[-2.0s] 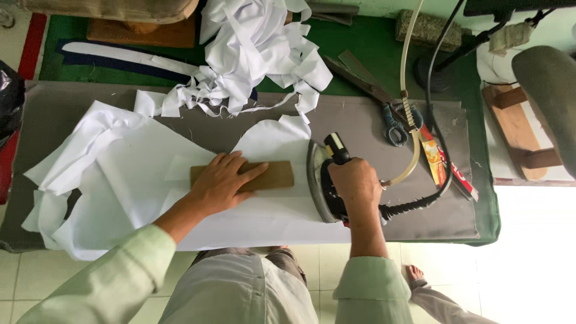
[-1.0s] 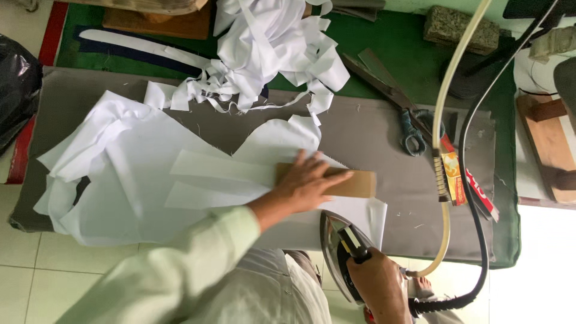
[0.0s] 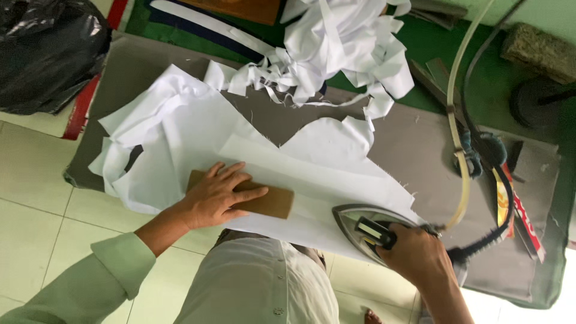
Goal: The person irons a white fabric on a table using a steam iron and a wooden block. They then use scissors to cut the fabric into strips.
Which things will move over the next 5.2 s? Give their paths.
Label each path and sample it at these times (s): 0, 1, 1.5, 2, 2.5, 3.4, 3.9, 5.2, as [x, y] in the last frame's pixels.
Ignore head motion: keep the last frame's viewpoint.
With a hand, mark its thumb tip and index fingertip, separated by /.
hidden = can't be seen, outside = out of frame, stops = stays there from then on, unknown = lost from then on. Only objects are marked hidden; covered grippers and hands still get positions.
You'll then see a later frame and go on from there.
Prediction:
black and silver steam iron: [383, 237] [278, 174] [263, 156] [250, 153] [226, 172] [204, 196] [202, 165] [359, 219]
rectangular wooden block: [239, 194] [168, 131] [164, 130] [164, 130] [164, 130] [182, 112] [188, 96] [188, 96]
left hand: [247, 218]/[267, 194] [187, 149]/[179, 114] [235, 214]/[224, 182] [232, 220]/[218, 188] [209, 231]/[204, 206] [190, 134]/[189, 103] [180, 144]/[183, 126] [285, 197]/[284, 167]
right hand: [383, 252]/[392, 250] [269, 178]/[282, 176] [253, 157]/[267, 155] [241, 156]/[253, 157] [210, 179]/[228, 173] [200, 163]/[212, 189] [199, 129]/[215, 150] [373, 190]/[375, 213]

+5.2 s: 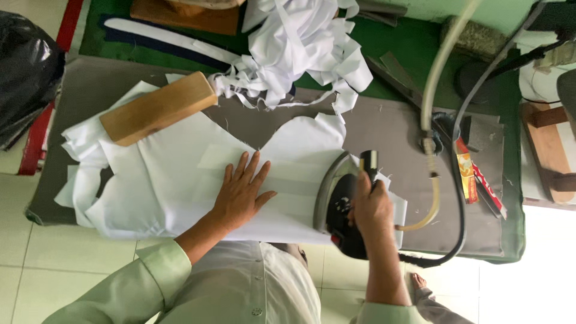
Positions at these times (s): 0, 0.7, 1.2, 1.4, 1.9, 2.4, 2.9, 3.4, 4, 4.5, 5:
black and silver steam iron: [348, 205] [373, 200] [354, 205] [327, 202] [279, 177] [244, 160] [227, 159] [226, 161] [229, 154] stops
left hand: [275, 196]/[269, 167] [278, 222]/[270, 190] [241, 204]/[220, 174] [226, 201]/[202, 172] [227, 175]/[207, 146] [201, 175]/[176, 148] [198, 173]/[174, 148] [214, 180]/[199, 163] [250, 178]/[237, 163] [248, 178]/[237, 161] [213, 187]/[197, 166]
right hand: [358, 175]/[362, 198] [379, 172]/[377, 195] [355, 188]/[362, 211] [318, 195]/[331, 196] [258, 185]/[282, 179] [215, 169]/[244, 162] [192, 167]/[224, 159] [197, 139]/[215, 141] [192, 153]/[222, 146] [187, 157]/[221, 150] [198, 146]/[232, 145]

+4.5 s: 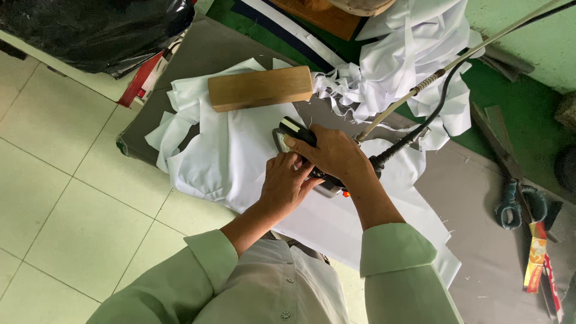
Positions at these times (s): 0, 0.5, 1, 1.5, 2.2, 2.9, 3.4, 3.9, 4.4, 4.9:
black and silver steam iron: [317, 156] [318, 157] [313, 177] [358, 189] [411, 227] [453, 238] [427, 291] [424, 306] [450, 255] [431, 226]
rectangular wooden block: [260, 88] [260, 88] [260, 88] [270, 86] [322, 167] [366, 185] [356, 190] [422, 219] [339, 175] [290, 138]
left hand: [322, 183]/[318, 162] [285, 178]/[279, 154] [279, 178]/[265, 151] [283, 111]/[296, 70] [335, 199]/[359, 177] [377, 217]/[401, 195] [367, 221]/[395, 199] [428, 252]/[460, 233] [353, 202]/[375, 177] [306, 165]/[322, 135]
right hand: [285, 146]/[309, 148] [296, 138]/[319, 147] [294, 157]/[317, 165] [349, 159]/[363, 176] [413, 198]/[416, 215] [471, 211]/[464, 231] [432, 274]/[432, 296] [422, 290]/[425, 309] [456, 237]/[457, 254] [415, 232]/[425, 226]

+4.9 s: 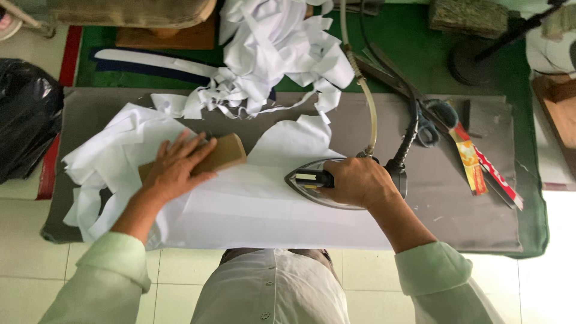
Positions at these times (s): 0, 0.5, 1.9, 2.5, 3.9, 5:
black and silver steam iron: [335, 183] [311, 175] [243, 208] [219, 224] [251, 193] [299, 190]
rectangular wooden block: [193, 160] [174, 145] stops
left hand: [214, 178]/[216, 145] [257, 210]/[245, 177] [207, 226]/[185, 206] [190, 227]/[172, 205] [221, 199]/[204, 173] [221, 199]/[207, 176]
right hand: [321, 195]/[333, 185] [299, 188]/[305, 173] [226, 223]/[240, 208] [204, 244]/[217, 230] [235, 191]/[256, 185] [289, 180]/[311, 175]

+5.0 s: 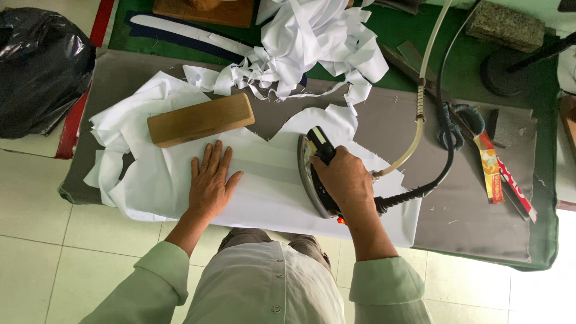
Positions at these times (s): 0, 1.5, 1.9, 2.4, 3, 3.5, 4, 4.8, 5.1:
black and silver steam iron: [324, 176] [369, 239] [372, 242] [361, 228] [374, 177] [305, 167] [267, 182] [242, 190] [293, 188]
rectangular wooden block: [201, 120] [304, 163] [363, 170] [261, 152] [209, 148] [185, 134] [185, 133] [186, 132] [191, 135]
left hand: [241, 178]/[230, 154] [318, 187]/[334, 159] [374, 196]/[394, 170] [281, 172]/[284, 140] [229, 164]/[225, 131] [206, 145]/[193, 115] [205, 145]/[194, 112] [209, 146]/[195, 110] [205, 153]/[201, 115]
right hand: [316, 164]/[336, 162] [367, 239]/[376, 242] [369, 245]/[377, 247] [359, 231]/[365, 229] [365, 176]/[375, 170] [297, 174]/[300, 166] [255, 193]/[263, 187] [235, 202]/[242, 203] [277, 203]/[285, 193]

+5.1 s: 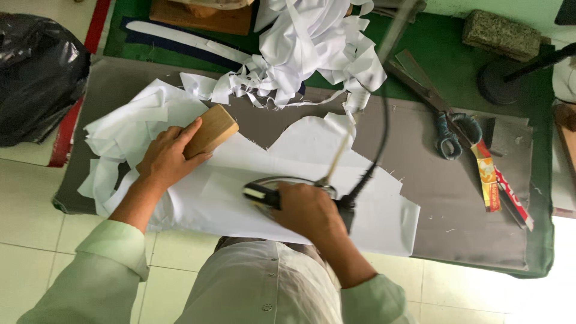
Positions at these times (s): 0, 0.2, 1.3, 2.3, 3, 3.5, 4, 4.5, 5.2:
black and silver steam iron: [293, 200] [315, 206] [411, 249] [314, 188] [225, 166] [309, 184] [373, 225] [416, 204] [394, 95]
rectangular wooden block: [189, 144] [191, 142] [333, 215] [182, 147] [170, 136] [182, 140] [257, 173] [318, 185] [305, 163]
left hand: [204, 162]/[200, 124] [205, 162]/[200, 122] [345, 241]/[365, 212] [207, 155]/[185, 124] [189, 145]/[167, 117] [201, 152]/[190, 117] [269, 193]/[281, 165] [330, 213]/[348, 185] [323, 183]/[334, 151]
right hand: [278, 215]/[285, 204] [304, 218]/[313, 206] [414, 238]/[422, 251] [304, 191]/[314, 179] [207, 168]/[222, 162] [300, 179]/[313, 174] [370, 228]/[375, 222] [416, 195]/[431, 195] [395, 118]/[407, 117]

